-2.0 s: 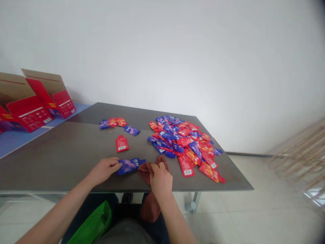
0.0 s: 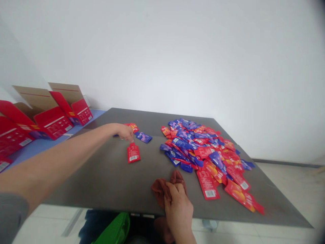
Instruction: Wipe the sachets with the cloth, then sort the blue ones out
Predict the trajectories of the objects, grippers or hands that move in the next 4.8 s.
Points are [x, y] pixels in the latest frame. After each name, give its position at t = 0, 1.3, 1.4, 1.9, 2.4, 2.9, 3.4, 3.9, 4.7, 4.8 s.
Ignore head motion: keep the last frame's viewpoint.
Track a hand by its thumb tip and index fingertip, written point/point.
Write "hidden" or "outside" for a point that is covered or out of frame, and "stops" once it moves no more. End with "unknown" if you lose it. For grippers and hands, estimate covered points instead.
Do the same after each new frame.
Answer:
brown cloth: [167, 187] [165, 189] [165, 188] [165, 190] [158, 201] [166, 191] [166, 199] [160, 205] [165, 182] [161, 205]
red sachet: [134, 153] [136, 161] [139, 155] [159, 175] [152, 172] [146, 175] [144, 178] [144, 179] [141, 176] [144, 177]
left hand: [133, 143]/[129, 141] [138, 148]/[138, 149] [140, 145]/[140, 145] [141, 182]/[139, 181] [135, 179]/[134, 179] [136, 172]/[133, 174] [141, 177]/[138, 180] [139, 179]/[139, 184] [138, 180]/[137, 185] [139, 179]/[135, 185]
right hand: [168, 191]/[165, 185] [168, 190]/[166, 183] [168, 190]/[166, 182] [165, 186]/[166, 177] [156, 183]/[156, 183] [154, 182]/[160, 170] [154, 183]/[156, 173] [154, 173]/[153, 166] [142, 176]/[145, 173] [155, 172]/[158, 170]

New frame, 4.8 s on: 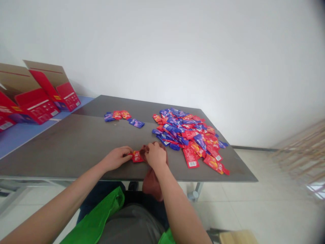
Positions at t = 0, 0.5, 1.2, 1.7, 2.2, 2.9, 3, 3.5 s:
brown cloth: [152, 176] [150, 173] [159, 177] [158, 177] [156, 176] [161, 181] [165, 171] [161, 173]
right hand: [148, 151]/[149, 150] [144, 153]/[147, 151] [161, 150]/[162, 151] [158, 148]/[160, 149] [157, 149]/[158, 150] [156, 150]/[158, 150] [140, 153]/[143, 153] [149, 152]/[151, 151]

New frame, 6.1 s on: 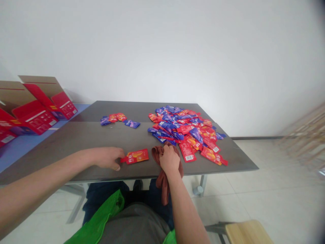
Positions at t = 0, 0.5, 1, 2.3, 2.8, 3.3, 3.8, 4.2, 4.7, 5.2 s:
brown cloth: [161, 169] [162, 169] [162, 170] [131, 152] [152, 167] [155, 171] [162, 167] [159, 168] [150, 169] [150, 173]
red sachet: [136, 157] [137, 157] [138, 156] hidden [139, 152] [143, 151] [145, 153] [140, 154] [135, 159] [137, 159]
left hand: [118, 169]/[124, 163] [128, 164]/[128, 160] [132, 161]/[130, 159] [129, 160]/[130, 164] [130, 159]/[125, 166] [132, 158]/[130, 164] [132, 159]/[129, 164] [131, 159]/[130, 164] [131, 160]/[132, 165] [131, 161]/[130, 167]
right hand: [161, 149]/[164, 151] [161, 149]/[164, 151] [161, 149]/[164, 151] [132, 149]/[135, 148] [146, 141]/[149, 140] [148, 153]/[155, 149] [154, 153]/[160, 154] [148, 155]/[155, 155] [142, 149]/[144, 146] [145, 145]/[146, 143]

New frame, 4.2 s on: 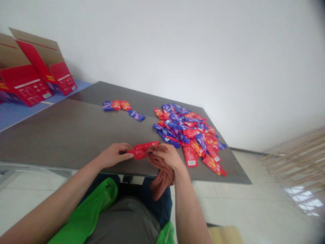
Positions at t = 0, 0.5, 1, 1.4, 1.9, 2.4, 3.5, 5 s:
brown cloth: [162, 169] [153, 168] [151, 171] [154, 166] [144, 162] [147, 174] [149, 169] [148, 169]
red sachet: [144, 150] [137, 154] [139, 155] [139, 153] [131, 159] [133, 158] [136, 154] [138, 149]
right hand: [154, 153]/[159, 154] [148, 146]/[150, 143] [150, 142]/[151, 139] [156, 143]/[157, 141] [136, 170]/[144, 152] [143, 156]/[142, 151] [146, 147]/[148, 146] [147, 147]/[149, 146]

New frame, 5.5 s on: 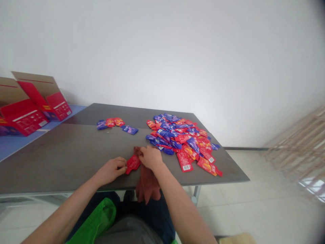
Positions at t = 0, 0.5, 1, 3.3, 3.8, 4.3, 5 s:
brown cloth: [147, 176] [148, 178] [151, 170] hidden [152, 168] [131, 162] [140, 172]
red sachet: [133, 163] [133, 160] [136, 159] [154, 148] stops
blue sachet: [130, 129] [130, 129] [130, 129] [131, 132] [132, 134] [117, 161] [121, 167]
left hand: [127, 167]/[122, 175] [127, 168]/[122, 175] [126, 168]/[121, 176] [124, 129]/[121, 128] [123, 130]/[121, 131] [113, 156]/[114, 159] [116, 167]/[116, 171]
right hand: [140, 154]/[142, 153] [142, 155]/[144, 154] [150, 172]/[152, 171] unknown

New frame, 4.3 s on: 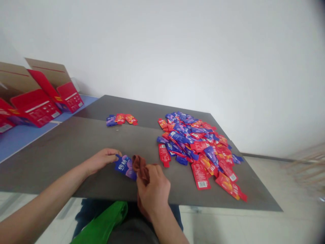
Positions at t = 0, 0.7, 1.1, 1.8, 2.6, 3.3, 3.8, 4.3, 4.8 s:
brown cloth: [142, 172] [150, 183] [141, 200] [159, 196] [159, 196] [156, 186] [157, 184] [153, 195] [144, 200]
blue sachet: [126, 167] [129, 175] [132, 180] [145, 174] [145, 179] [149, 173] [149, 171] [139, 180] [135, 179]
left hand: [122, 161]/[123, 163] [124, 175]/[124, 178] [126, 176]/[122, 182] [129, 176]/[123, 182] [138, 176]/[131, 183] [139, 180]/[140, 183] [137, 181]/[139, 184] [136, 181]/[137, 185] [136, 180]/[136, 186]
right hand: [142, 174]/[145, 173] [130, 178]/[133, 173] [144, 174]/[146, 170] [159, 173]/[165, 169] [159, 177]/[162, 173] [144, 180]/[146, 175] [143, 180]/[145, 178] [149, 175]/[151, 171] [143, 176]/[145, 174]

